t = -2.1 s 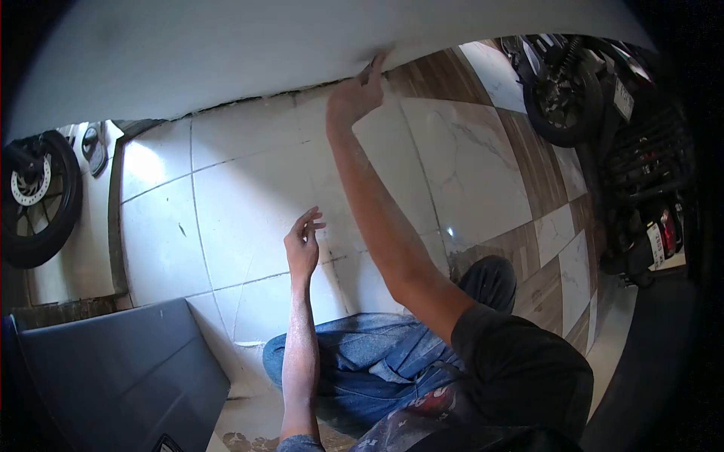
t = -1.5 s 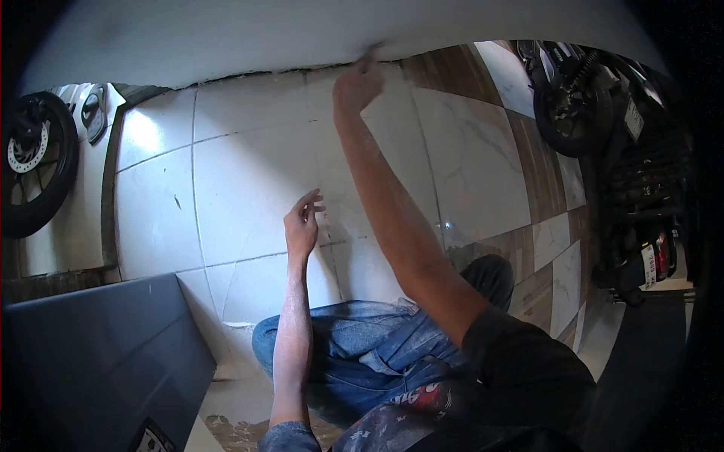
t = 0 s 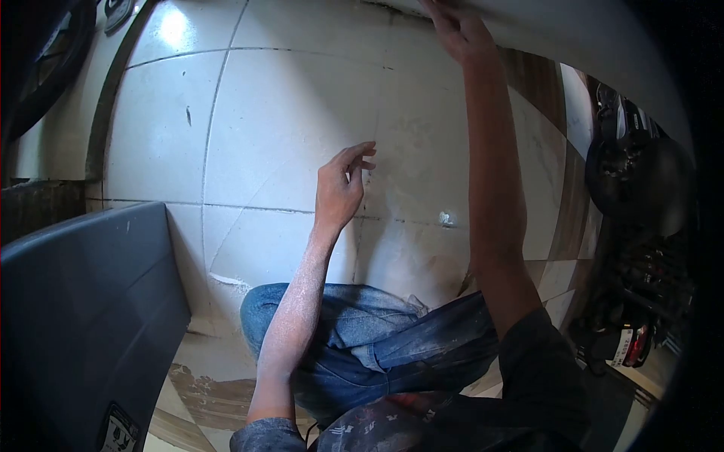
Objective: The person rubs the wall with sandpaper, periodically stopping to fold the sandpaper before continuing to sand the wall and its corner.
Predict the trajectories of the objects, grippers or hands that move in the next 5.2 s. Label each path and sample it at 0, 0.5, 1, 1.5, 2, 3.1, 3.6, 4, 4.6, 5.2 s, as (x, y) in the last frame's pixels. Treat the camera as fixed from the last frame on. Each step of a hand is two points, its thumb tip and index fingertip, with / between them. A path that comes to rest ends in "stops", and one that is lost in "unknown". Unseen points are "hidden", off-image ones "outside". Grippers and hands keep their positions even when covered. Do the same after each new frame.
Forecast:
reddish-brown sandpaper: (446, 6) (445, 4) (395, 203) (419, 264) (423, 302) (522, 385) (561, 388) (591, 400) (540, 398) (513, 371)
left hand: (356, 162)/(370, 144) (348, 160)/(360, 139) (371, 172)/(380, 148) (420, 268)/(405, 259) (430, 326)/(424, 299) (513, 427)/(511, 400) (539, 430)/(545, 413) (568, 429)/(576, 419) (548, 423)/(553, 410) (535, 399)/(531, 382)
right hand: (434, 11)/(436, 19) (429, 3)/(430, 10) (407, 201)/(392, 183) (420, 270)/(420, 240) (434, 304)/(433, 282) (541, 365)/(547, 347) (595, 359)/(593, 337) (584, 388)/(589, 366) (537, 383)/(535, 373) (520, 354)/(516, 343)

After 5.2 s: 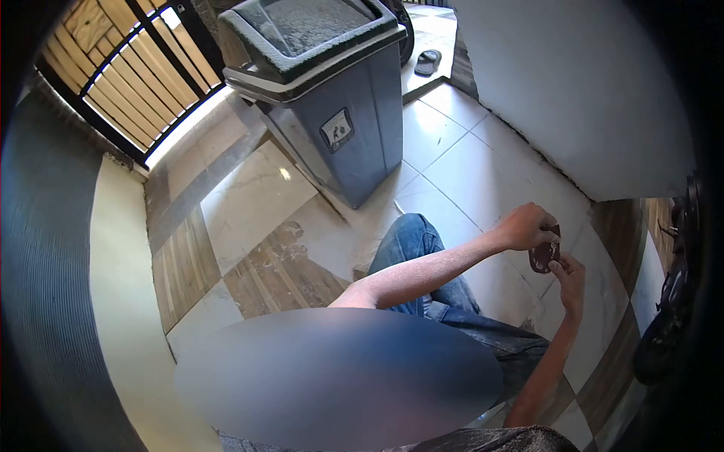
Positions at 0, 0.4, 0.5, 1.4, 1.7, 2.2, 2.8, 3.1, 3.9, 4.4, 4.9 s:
reddish-brown sandpaper: (544, 250) (532, 242) (521, 233) (534, 257) (552, 260) (538, 145) (549, 135) (553, 132) (566, 137) (569, 148) (561, 122)
left hand: (555, 241)/(552, 235) (536, 232)/(534, 225) (525, 219)/(524, 209) (540, 268)/(533, 262) (558, 261)/(555, 259) (539, 142)/(540, 142) (553, 137)/(548, 129) (560, 138)/(551, 122) (574, 145)/(562, 127) (572, 156)/(563, 135) (568, 128)/(557, 109)
right hand: (549, 264)/(548, 259) (538, 253)/(536, 250) (529, 242)/(523, 238) (541, 265)/(537, 260) (560, 266)/(558, 261) (570, 261)/(565, 258) (557, 263)/(555, 259) unknown

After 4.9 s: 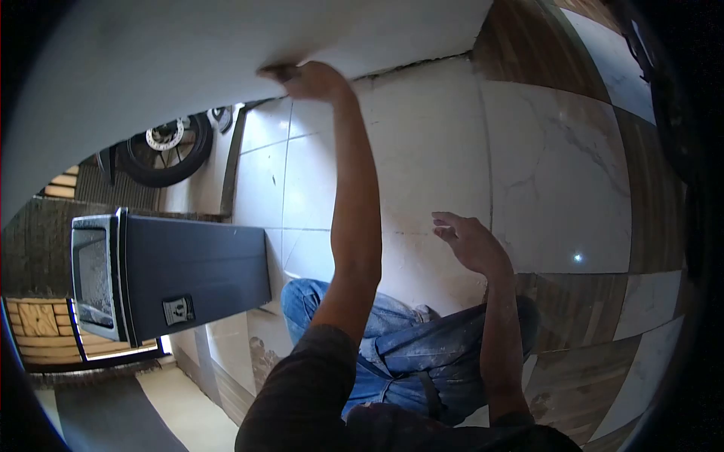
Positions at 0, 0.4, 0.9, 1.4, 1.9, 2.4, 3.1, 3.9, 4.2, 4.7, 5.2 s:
reddish-brown sandpaper: (278, 72) (234, 74) (203, 93) (197, 100) (191, 111) (240, 97) (283, 88) hidden hidden hidden hidden
left hand: (294, 65)/(259, 70) (262, 72)/(220, 80) (225, 87)/(183, 97) (203, 93)/(174, 100) (183, 103)/(149, 111) (218, 108)/(190, 108) (282, 89)/(275, 88) (302, 87)/(288, 83) (293, 84)/(280, 82) (304, 82)/(303, 79) (308, 85)/(305, 82)
right hand: (439, 228)/(439, 215) (435, 233)/(434, 220) (431, 231)/(430, 218) (428, 237)/(429, 224) (427, 237)/(431, 227) (425, 233)/(431, 222) (423, 238)/(425, 226) (416, 244)/(413, 231) (417, 244)/(416, 232) (416, 242)/(415, 228) (412, 247)/(411, 233)

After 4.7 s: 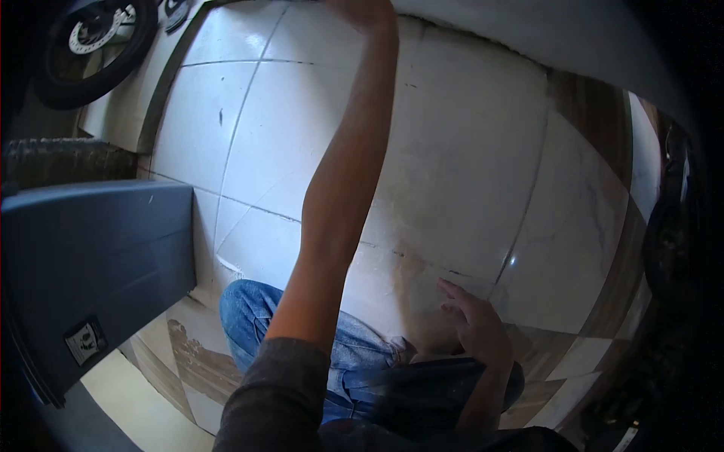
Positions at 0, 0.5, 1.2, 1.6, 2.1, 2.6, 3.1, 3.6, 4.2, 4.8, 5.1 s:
reddish-brown sandpaper: hidden hidden hidden outside outside (375, 1) outside (485, 268) (448, 334) (400, 230) (234, 55)
left hand: outside outside outside outside outside outside outside (476, 277)/(491, 238) (454, 306)/(445, 301) (370, 215)/(373, 204) (337, 175)/(343, 162)
right hand: (447, 306)/(444, 280) (441, 313)/(438, 286) (439, 314)/(437, 287) (437, 316)/(435, 291) (437, 317)/(437, 290) (438, 318)/(439, 291) (446, 314)/(446, 288) (520, 274)/(530, 246) (453, 327)/(468, 273) (393, 236)/(399, 220) (253, 60)/(220, 61)

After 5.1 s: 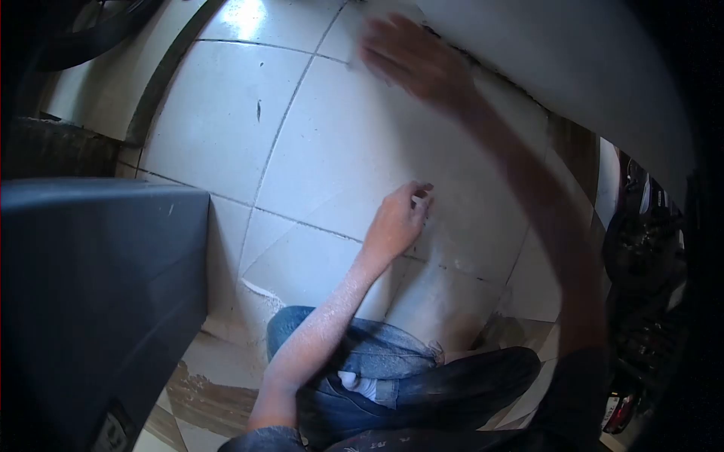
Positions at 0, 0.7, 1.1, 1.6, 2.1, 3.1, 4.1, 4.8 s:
reddish-brown sandpaper: (373, 47) hidden hidden (464, 18) (411, 38) (607, 179) (579, 158) (533, 149)
left hand: (428, 199)/(425, 186) (426, 197)/(428, 185) (437, 206)/(435, 196) (437, 216)/(435, 204) (448, 231)/(447, 218) (454, 250)/(453, 238) (456, 262)/(454, 246) (452, 260)/(453, 246)
right hand: (388, 62)/(359, 47) outside outside (469, 43)/(448, 22) (417, 64)/(395, 46) (611, 172)/(615, 170) (588, 146)/(587, 144) (543, 150)/(540, 147)

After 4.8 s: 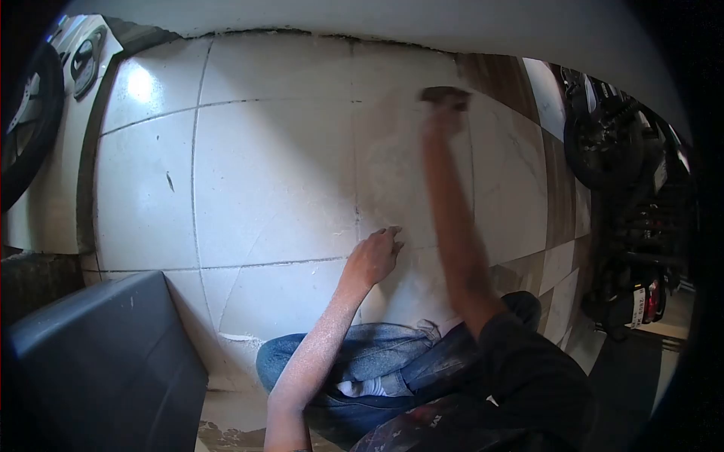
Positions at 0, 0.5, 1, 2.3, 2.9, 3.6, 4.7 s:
reddish-brown sandpaper: (445, 98) (266, 84) (550, 49) hidden hidden (520, 99) (538, 320)
left hand: (397, 243)/(394, 229) (392, 260)/(393, 247) (398, 253)/(399, 238) (399, 247)/(402, 230) (328, 358)/(325, 333) (437, 404)/(429, 377) (553, 331)/(539, 321)
right hand: (455, 95)/(452, 93) (275, 84)/(267, 92) (541, 48)/(548, 41) (670, 144)/(674, 126) unknown

